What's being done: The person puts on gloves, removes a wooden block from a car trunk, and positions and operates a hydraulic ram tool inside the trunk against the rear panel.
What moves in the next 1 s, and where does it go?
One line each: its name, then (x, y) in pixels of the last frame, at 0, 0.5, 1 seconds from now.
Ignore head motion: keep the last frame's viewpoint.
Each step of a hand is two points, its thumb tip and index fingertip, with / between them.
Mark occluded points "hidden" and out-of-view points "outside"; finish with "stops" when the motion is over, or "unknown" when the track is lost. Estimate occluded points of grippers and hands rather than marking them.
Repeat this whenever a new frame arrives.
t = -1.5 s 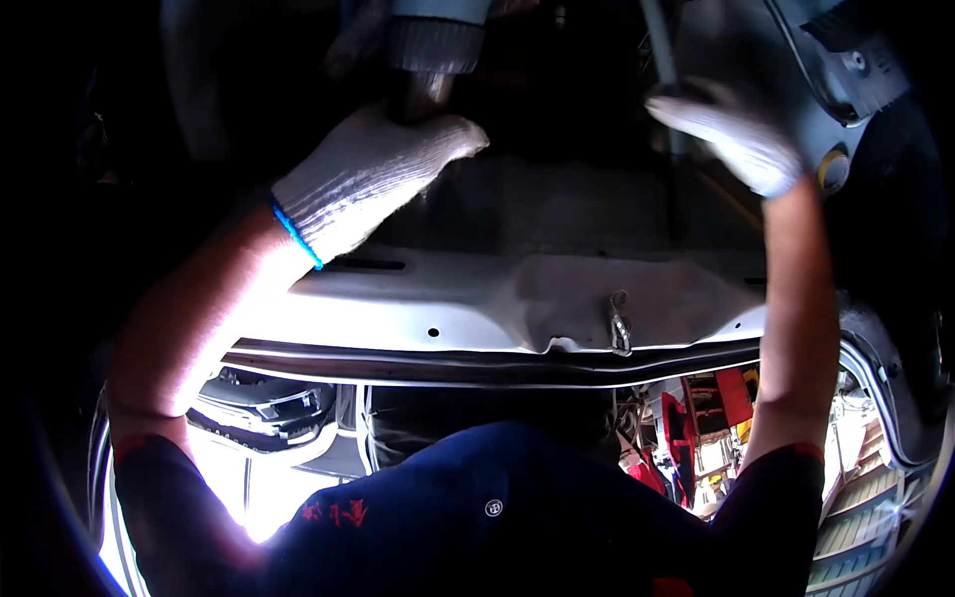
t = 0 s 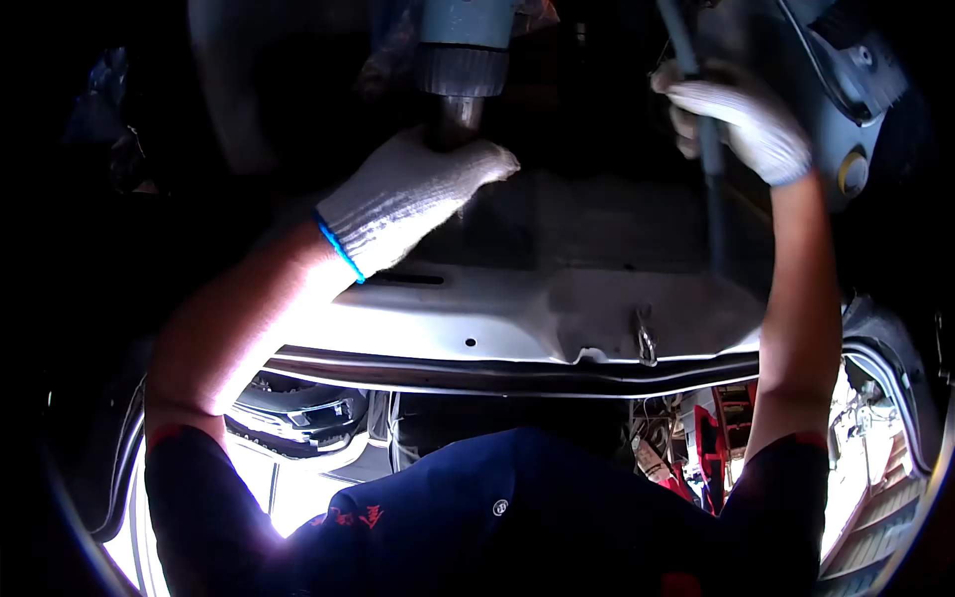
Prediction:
pump lever with black grip: (709, 137) (797, 156) (734, 149)
right hand: (676, 80)/(656, 93) (730, 64)/(691, 74) (703, 76)/(674, 82)

